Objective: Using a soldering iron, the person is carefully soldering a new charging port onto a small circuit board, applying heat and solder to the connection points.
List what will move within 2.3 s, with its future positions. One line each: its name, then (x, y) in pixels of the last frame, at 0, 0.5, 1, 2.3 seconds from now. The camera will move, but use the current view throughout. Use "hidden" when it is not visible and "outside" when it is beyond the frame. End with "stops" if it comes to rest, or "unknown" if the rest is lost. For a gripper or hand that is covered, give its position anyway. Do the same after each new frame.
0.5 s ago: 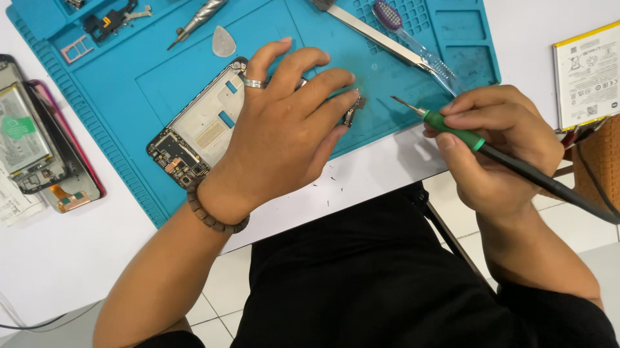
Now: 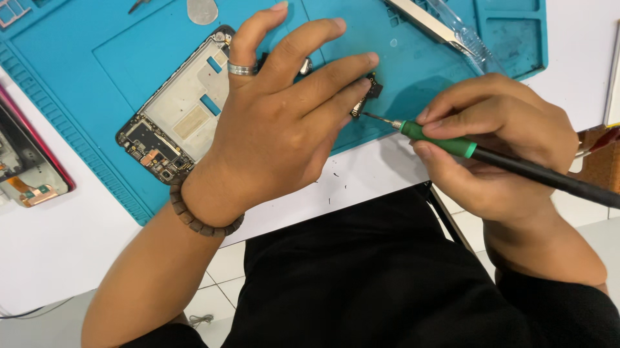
soldering iron with green and black handle: (482, 154) (476, 144) stops

